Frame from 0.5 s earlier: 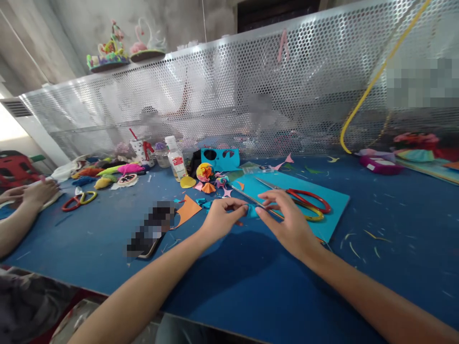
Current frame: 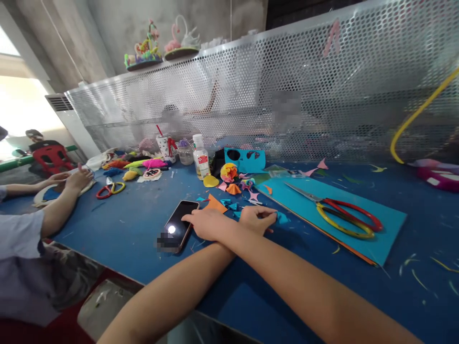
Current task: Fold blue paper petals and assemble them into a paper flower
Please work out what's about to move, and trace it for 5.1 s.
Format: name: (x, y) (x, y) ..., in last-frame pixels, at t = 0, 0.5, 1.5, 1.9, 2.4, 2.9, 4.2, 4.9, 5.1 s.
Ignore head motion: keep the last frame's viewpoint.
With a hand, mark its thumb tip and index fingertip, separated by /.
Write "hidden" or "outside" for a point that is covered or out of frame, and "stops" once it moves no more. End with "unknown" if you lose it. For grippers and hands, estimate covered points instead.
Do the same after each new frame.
folded blue paper petal cluster: (280, 219) (285, 220) (301, 224) (305, 230) (308, 232) (306, 225) (303, 219) (306, 224) (306, 227)
left hand: (273, 210)/(278, 212) (286, 218)/(283, 210) (299, 222)/(298, 225) (303, 226)/(303, 231) (306, 228)/(305, 231) (302, 221)/(304, 225) (306, 221)/(303, 225) (305, 226)/(302, 227) (305, 227)/(301, 228)
right hand: (194, 221)/(181, 218) (285, 213)/(279, 203) (305, 220)/(306, 224) (307, 225)/(307, 228) (312, 225)/(311, 232) (312, 223)/(308, 222) (312, 221)/(309, 222) (314, 223)/(313, 228) (315, 224)/(313, 229)

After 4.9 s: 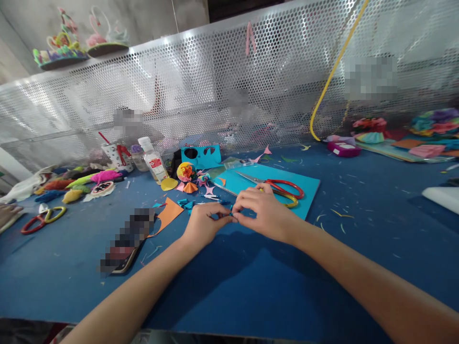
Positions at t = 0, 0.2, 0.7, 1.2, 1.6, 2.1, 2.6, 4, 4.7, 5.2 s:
folded blue paper petal cluster: (232, 215) (233, 218) (233, 208) (231, 202) (231, 203) (234, 202) (234, 194) (229, 208) hidden hidden
left hand: (233, 217)/(232, 219) (234, 217)/(230, 220) (235, 215)/(226, 216) (232, 210)/(227, 204) (227, 206)/(227, 201) (225, 204)/(227, 202) (225, 206)/(226, 204) (233, 217)/(232, 202) (197, 194)/(200, 189) (199, 198)/(193, 205)
right hand: (236, 213)/(237, 217) (237, 214)/(237, 218) (237, 202)/(233, 206) (238, 204)/(229, 197) (236, 209)/(234, 204) (239, 208)/(248, 206) (240, 199)/(241, 200) (232, 208)/(232, 198) (236, 219)/(225, 212) (230, 229)/(220, 219)

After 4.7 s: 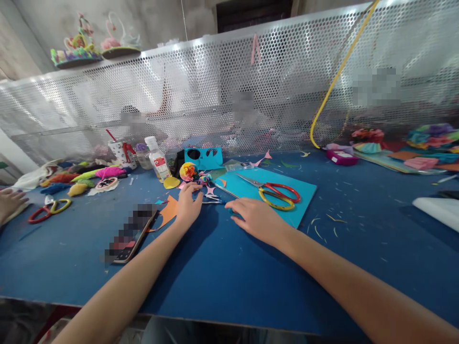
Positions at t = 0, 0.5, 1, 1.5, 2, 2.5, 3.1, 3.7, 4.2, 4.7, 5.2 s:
folded blue paper petal cluster: hidden hidden (227, 226) (227, 226) (227, 226) (227, 226) (227, 226) (227, 226) (241, 242) (226, 203) (223, 202)
folded blue paper petal: hidden hidden (197, 203) (225, 201) (228, 199) (229, 201) (235, 202) (239, 200) (237, 203) (245, 195) (235, 204)
left hand: (199, 192)/(202, 188) (201, 196)/(194, 202) (204, 208)/(204, 206) (228, 212)/(224, 202) (227, 204)/(223, 196) (226, 207)/(227, 191) (226, 208)/(227, 205) (217, 218)/(227, 226) (239, 244)/(240, 235) (227, 208)/(225, 203) (224, 206)/(224, 197)
right hand: (235, 216)/(225, 210) (229, 225)/(220, 216) (227, 220)/(221, 214) (228, 204)/(229, 200) (228, 204)/(231, 201) (228, 204)/(224, 197) (230, 203)/(228, 199) (234, 202)/(234, 199) (234, 206)/(233, 203) (237, 196)/(240, 194) (230, 205)/(228, 199)

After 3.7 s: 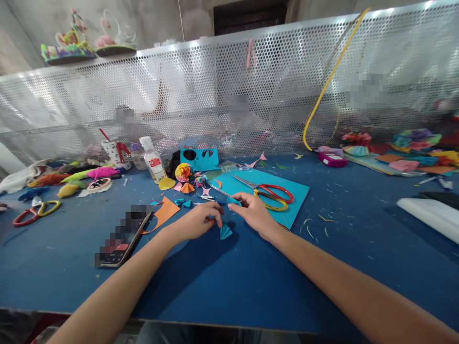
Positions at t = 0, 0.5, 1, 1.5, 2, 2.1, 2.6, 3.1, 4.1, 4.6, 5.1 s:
folded blue paper petal cluster: (226, 232) (235, 243) (221, 204) (218, 203) (221, 208) (221, 207) (225, 210) stops
folded blue paper petal: (234, 202) (232, 205) (240, 196) (230, 205) (230, 215) stops
left hand: (212, 220)/(222, 227) (234, 246)/(235, 236) (222, 209)/(220, 205) (219, 208)/(219, 199) (222, 205)/(219, 201) (222, 204)/(218, 200) (224, 209)/(223, 205) (225, 208)/(226, 203) (227, 207)/(224, 199) (223, 204)/(225, 207) (224, 207)/(224, 209)
right hand: (230, 203)/(229, 200) (229, 207)/(228, 204) (232, 198)/(235, 195) (225, 206)/(223, 200) (226, 208)/(225, 211) (227, 206)/(225, 206) (228, 209)/(227, 210) (229, 209)/(228, 211) (227, 207)/(229, 205) (231, 203)/(228, 207) (229, 204)/(226, 209)

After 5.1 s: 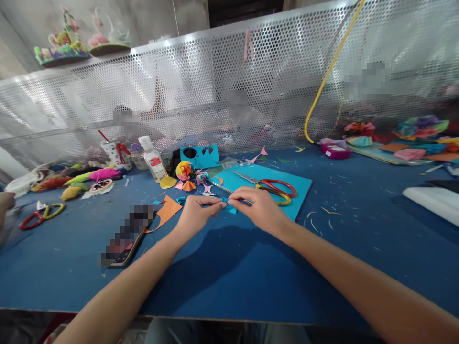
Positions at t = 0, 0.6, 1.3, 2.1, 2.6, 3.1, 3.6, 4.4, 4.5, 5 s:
folded blue paper petal cluster: (227, 203) (226, 205) (228, 204) (225, 203) (223, 198) (226, 196) (225, 197) (228, 207) (229, 209) (230, 213)
folded blue paper petal: (232, 209) (229, 212) (231, 207) (230, 205) (227, 200) (232, 196) (229, 198) (233, 212) (234, 213) (235, 218)
left hand: (226, 203)/(226, 205) (226, 206)/(223, 208) (223, 207)/(226, 204) (220, 205)/(223, 202) (221, 199)/(214, 197) (225, 207)/(217, 200) (223, 201)/(220, 203) (224, 206)/(227, 202) (227, 208)/(227, 211) (228, 211)/(229, 218)
right hand: (230, 200)/(228, 205) (231, 205)/(229, 207) (233, 201)/(232, 206) (240, 190)/(229, 189) (226, 207)/(226, 198) (230, 202)/(242, 204) (228, 206)/(232, 196) (230, 200)/(232, 203) (231, 200)/(232, 204) (231, 205)/(234, 210)

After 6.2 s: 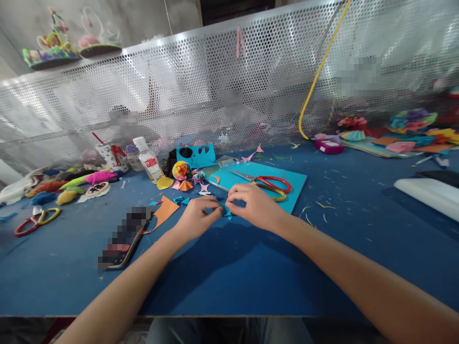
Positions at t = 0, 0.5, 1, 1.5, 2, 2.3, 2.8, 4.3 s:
folded blue paper petal cluster: (226, 212) (227, 210) (224, 210) (223, 212) (222, 208) (221, 205) (219, 195) (220, 204)
folded blue paper petal: (229, 216) (229, 214) (227, 214) hidden hidden hidden (222, 196) (223, 204)
left hand: (223, 208)/(224, 220) (225, 205)/(226, 208) (221, 208)/(219, 211) (221, 209)/(222, 212) (224, 213)/(216, 216) (224, 207)/(214, 211) (223, 208)/(219, 200) (216, 209)/(219, 189)
right hand: (229, 203)/(228, 210) (228, 202)/(228, 209) (229, 205)/(226, 206) (226, 206)/(224, 208) (223, 210)/(225, 213) (226, 202)/(222, 204) (223, 200)/(217, 194) (223, 206)/(219, 208)

